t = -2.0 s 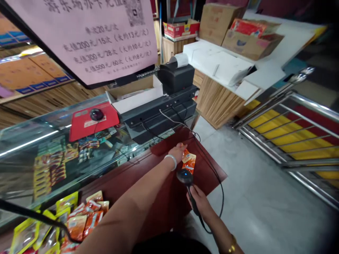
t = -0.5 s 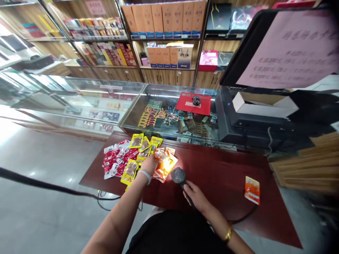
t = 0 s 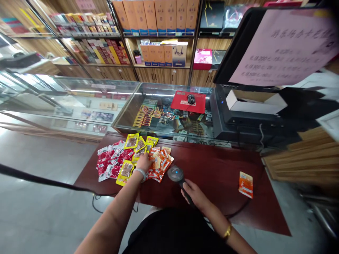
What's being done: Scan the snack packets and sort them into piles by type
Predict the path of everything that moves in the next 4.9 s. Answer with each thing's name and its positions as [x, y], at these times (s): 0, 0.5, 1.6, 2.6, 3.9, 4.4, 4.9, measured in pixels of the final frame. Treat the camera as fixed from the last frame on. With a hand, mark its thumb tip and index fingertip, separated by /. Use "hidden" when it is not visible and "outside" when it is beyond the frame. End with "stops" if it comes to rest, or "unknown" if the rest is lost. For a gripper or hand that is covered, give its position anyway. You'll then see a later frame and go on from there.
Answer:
black handheld barcode scanner: [178, 177] [165, 170] [244, 205] [206, 178] hidden [173, 178] [182, 180]
orange snack packet: [246, 184] [246, 184] [243, 180] [191, 171] hidden hidden hidden
left hand: [153, 160]/[150, 158] [153, 160]/[151, 158] [251, 184]/[243, 167] [191, 175]/[190, 169] unknown
right hand: [183, 182]/[179, 184] [170, 175]/[167, 177] [252, 213]/[240, 216] [214, 186]/[210, 192] unknown

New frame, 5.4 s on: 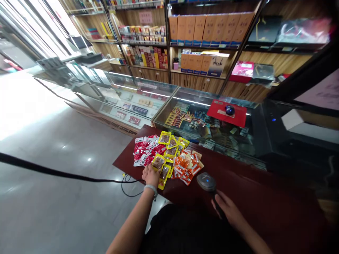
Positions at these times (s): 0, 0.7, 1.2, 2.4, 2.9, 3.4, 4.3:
black handheld barcode scanner: [208, 184] [214, 184] [232, 183] [235, 187] [201, 182] [213, 181] [251, 194]
yellow snack packet: [158, 164] [160, 164] [207, 172] [254, 178] stops
yellow snack packet: [165, 174] [165, 174] [165, 174] [165, 174] [162, 175] [192, 170] [244, 182]
left hand: [159, 169]/[152, 164] [159, 166]/[154, 166] [205, 173]/[200, 171] [193, 174]/[190, 172] [163, 179]/[155, 178] [195, 178]/[191, 173] [223, 176]/[221, 172]
right hand: [215, 194]/[211, 192] [222, 195]/[215, 193] [241, 192]/[235, 197] [244, 196]/[236, 202] [208, 188]/[201, 189] [224, 190]/[213, 190] [258, 205]/[253, 213]

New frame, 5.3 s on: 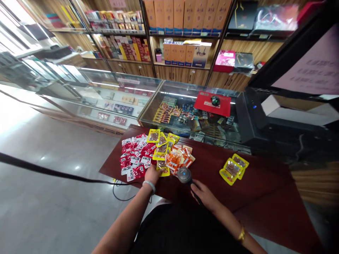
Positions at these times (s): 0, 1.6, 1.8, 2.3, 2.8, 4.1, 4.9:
black handheld barcode scanner: [186, 178] [238, 182] [219, 176] [196, 172] [198, 173] [251, 185] [201, 169]
yellow snack packet: [163, 168] hidden [227, 181] stops
yellow snack packet: [160, 155] [160, 155] [160, 155] [161, 155] [161, 156] [239, 166] [247, 180]
yellow snack packet: hidden hidden hidden hidden hidden [180, 153] [167, 154]
right hand: [191, 184]/[187, 183] [246, 190]/[239, 195] [224, 183]/[222, 189] [201, 177]/[197, 177] [204, 179]/[199, 179] [260, 194]/[251, 198] [207, 174]/[203, 177]

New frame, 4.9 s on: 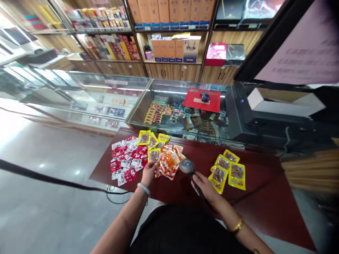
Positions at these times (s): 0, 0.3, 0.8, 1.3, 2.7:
black handheld barcode scanner: [188, 169] [171, 167] [171, 167] [183, 166] [196, 164]
yellow snack packet: [154, 157] [152, 157] [152, 157] hidden [230, 174]
left hand: [158, 162]/[156, 163] [152, 165]/[147, 163] [155, 164]/[153, 164] unknown
right hand: [193, 175]/[190, 177] [175, 173]/[174, 173] [174, 172]/[173, 172] [188, 172]/[184, 172] [201, 171]/[199, 176]

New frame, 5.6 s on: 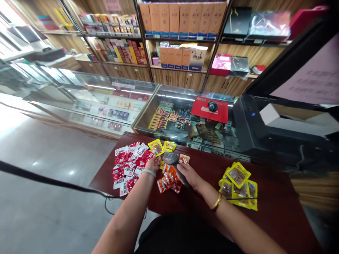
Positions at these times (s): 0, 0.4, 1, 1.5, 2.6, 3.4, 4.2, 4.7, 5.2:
black handheld barcode scanner: [172, 161] [170, 160] [202, 172] [254, 191] [243, 196] [222, 187] [251, 194] [266, 206] [250, 200]
yellow snack packet: hidden hidden [200, 157] [251, 173] [238, 179] [238, 179] hidden hidden hidden
yellow snack packet: hidden hidden [163, 157] [163, 157] [163, 157] [161, 162] [224, 173] [234, 181] [242, 190]
right hand: [177, 164]/[179, 172] [176, 164]/[177, 170] [211, 180]/[206, 184] [265, 201]/[247, 199] [250, 207]/[241, 209] [228, 198]/[224, 200] [264, 208]/[249, 208] [277, 220]/[261, 223] [259, 211]/[249, 217]

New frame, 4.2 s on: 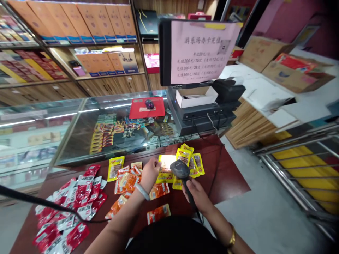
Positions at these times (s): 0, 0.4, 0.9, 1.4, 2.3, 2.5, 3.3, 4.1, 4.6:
black handheld barcode scanner: [181, 172] [197, 174] [188, 175] [166, 178] [167, 183] [172, 183] [201, 178] [183, 185] [182, 183]
yellow snack packet: [167, 164] [182, 164] [190, 168] [190, 168] [190, 168] [190, 168] hidden hidden hidden
yellow snack packet: [115, 169] [115, 169] [115, 169] [117, 167] [151, 164] [159, 162] [188, 158] [180, 162] [180, 162]
orange snack packet: [159, 190] [159, 190] [159, 190] [159, 190] [159, 190] [159, 190] hidden [164, 189] [159, 176]
left hand: [160, 163]/[159, 165] [177, 161]/[175, 164] [151, 159]/[150, 158] [118, 170]/[110, 172] [147, 162]/[150, 163] unknown
right hand: [187, 180]/[184, 184] [202, 181]/[198, 189] [192, 182]/[192, 189] [169, 185]/[171, 188] [172, 190]/[173, 194] [178, 190]/[177, 195] [206, 185]/[203, 192] [187, 191]/[188, 197] [186, 189]/[187, 195]

